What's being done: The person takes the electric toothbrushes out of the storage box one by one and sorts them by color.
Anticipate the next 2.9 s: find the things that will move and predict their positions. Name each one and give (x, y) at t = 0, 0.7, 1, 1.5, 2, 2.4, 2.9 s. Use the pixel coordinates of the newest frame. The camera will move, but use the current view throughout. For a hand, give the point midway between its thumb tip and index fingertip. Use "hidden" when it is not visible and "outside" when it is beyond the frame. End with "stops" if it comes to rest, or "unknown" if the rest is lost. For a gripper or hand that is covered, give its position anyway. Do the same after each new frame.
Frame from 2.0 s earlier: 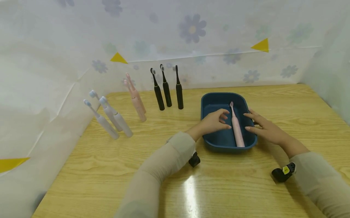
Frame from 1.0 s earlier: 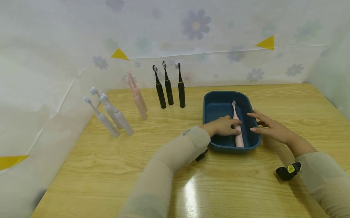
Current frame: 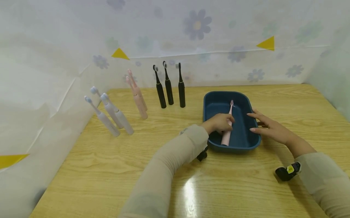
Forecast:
pink electric toothbrush: (229, 123) (230, 118) (228, 115) (220, 111) (210, 106) (199, 102) (183, 100)
left hand: (236, 126) (237, 118) (234, 114) (226, 109) (215, 105) (201, 101) (184, 102)

